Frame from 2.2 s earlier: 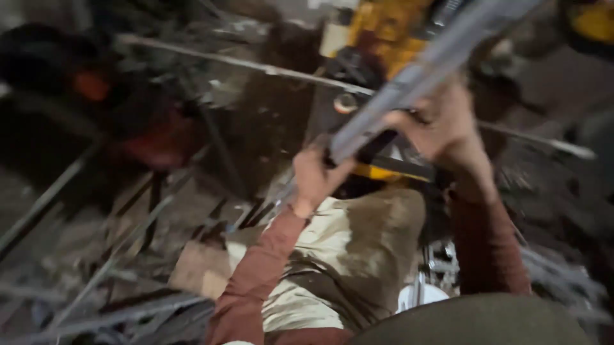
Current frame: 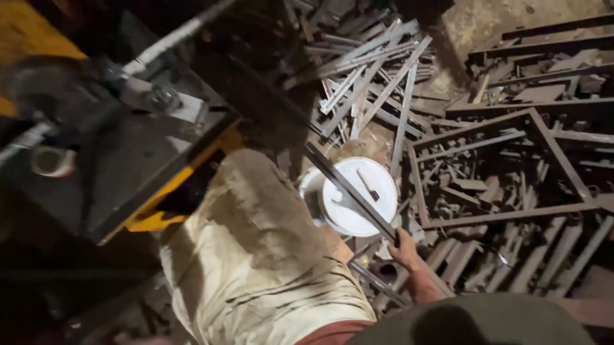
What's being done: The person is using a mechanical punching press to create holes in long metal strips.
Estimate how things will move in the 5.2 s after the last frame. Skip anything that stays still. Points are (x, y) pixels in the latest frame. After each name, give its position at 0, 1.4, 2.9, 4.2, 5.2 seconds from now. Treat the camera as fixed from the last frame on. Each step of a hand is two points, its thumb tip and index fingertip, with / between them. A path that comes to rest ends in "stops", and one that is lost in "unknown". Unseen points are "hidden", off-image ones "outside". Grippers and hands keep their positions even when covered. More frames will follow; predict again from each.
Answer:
long metal angle strip: (369, 209) outside outside outside outside
left hand: (198, 330)/(195, 318) outside outside outside outside
right hand: (387, 242)/(395, 224) (87, 217)/(61, 167) (57, 205)/(36, 156) (53, 207)/(28, 160) (55, 207)/(28, 156)

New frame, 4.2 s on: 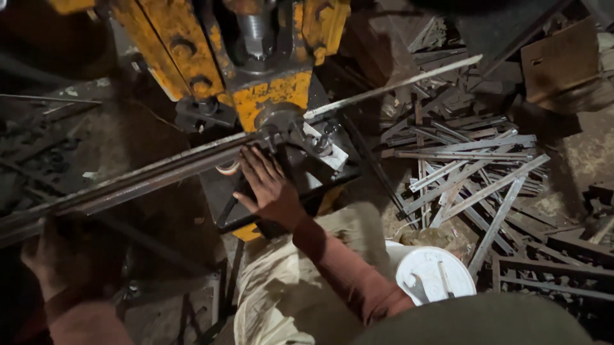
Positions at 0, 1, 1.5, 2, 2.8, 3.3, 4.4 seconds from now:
long metal angle strip: (110, 196) (102, 194) (101, 188) (126, 195) (140, 183) (138, 183) (132, 185)
left hand: (56, 221)/(55, 214) (63, 214)/(59, 210) (57, 216)/(60, 223) (85, 206)/(87, 196) (108, 187)/(106, 182) (107, 187)/(101, 179) (100, 191)/(103, 188)
right hand: (235, 196)/(241, 158) (236, 197)/(243, 156) (237, 191)/(246, 152) (244, 187)/(260, 149) (267, 171)/(289, 141) stops

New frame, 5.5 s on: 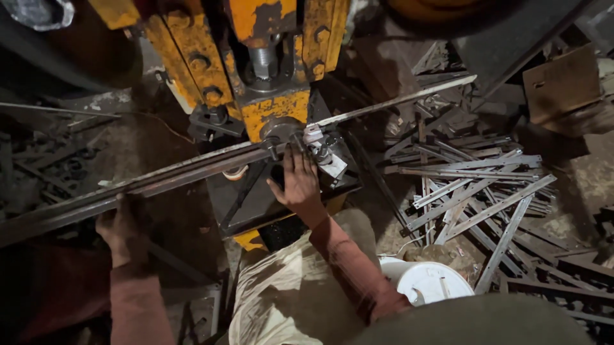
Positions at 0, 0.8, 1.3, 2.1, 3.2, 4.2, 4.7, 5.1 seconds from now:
long metal angle strip: (139, 191) (167, 184) (203, 177) (213, 174) (189, 186) (198, 178) (203, 175) (269, 157)
left hand: (122, 193)/(125, 194) (160, 186)/(162, 189) (207, 172)/(208, 172) (216, 169)/(216, 170) (212, 171)/(208, 167) (210, 168)/(213, 169) (195, 173)/(204, 179) (192, 179)/(206, 178)
right hand: (268, 179)/(289, 146) (314, 182)/(332, 158) (328, 165)/(346, 136) (325, 165)/(351, 130) (325, 166)/(348, 127) (325, 163)/(349, 128) (347, 144)/(364, 126) (381, 116)/(385, 111)

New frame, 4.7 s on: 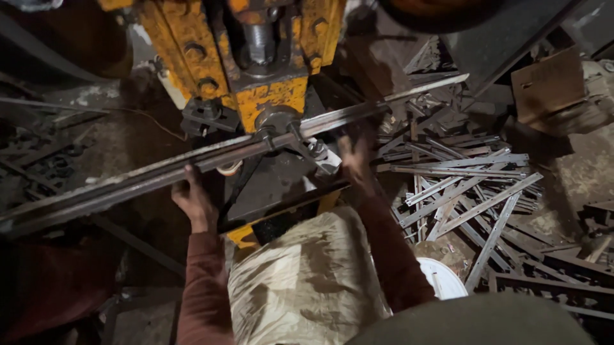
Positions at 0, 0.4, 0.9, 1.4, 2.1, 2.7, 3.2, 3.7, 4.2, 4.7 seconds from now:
long metal angle strip: (197, 167) (264, 149) (275, 146) (271, 144) (268, 146) (269, 143) (271, 144) (271, 143) (319, 121) (340, 118)
left hand: (188, 165)/(197, 171) (186, 170)/(200, 170) (197, 167)/(203, 175) (196, 164)/(201, 171) (197, 165)/(205, 179) (198, 165)/(207, 171) (198, 164)/(210, 175) (200, 164)/(212, 170) (182, 167)/(173, 162) (202, 162)/(198, 157)
right hand: (343, 136)/(360, 118) (377, 110)/(381, 104) (390, 106)/(391, 104) (387, 105)/(385, 106) (389, 99)/(387, 99) (390, 101)/(388, 98) (384, 102)/(391, 106) (372, 106)/(375, 101) (382, 96)/(381, 96) (397, 91)/(395, 96)

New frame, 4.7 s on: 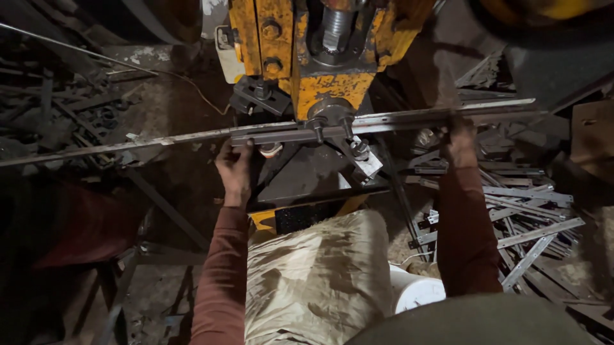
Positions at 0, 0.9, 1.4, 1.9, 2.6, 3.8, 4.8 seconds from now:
long metal angle strip: (389, 125) (381, 125) (382, 127) (387, 129) (381, 129) (448, 118) (444, 122)
left hand: (248, 141)/(244, 135) (246, 144)/(241, 138) (250, 145)/(247, 139) (251, 148)/(239, 144) (250, 147)/(238, 142) (333, 167)/(328, 138) (326, 169)/(330, 136)
right hand: (451, 108)/(447, 113) (386, 122)/(385, 122) (386, 124)/(395, 125) (388, 125)/(398, 123) (385, 124)/(385, 124) (449, 117)/(459, 116) (447, 118)/(460, 121)

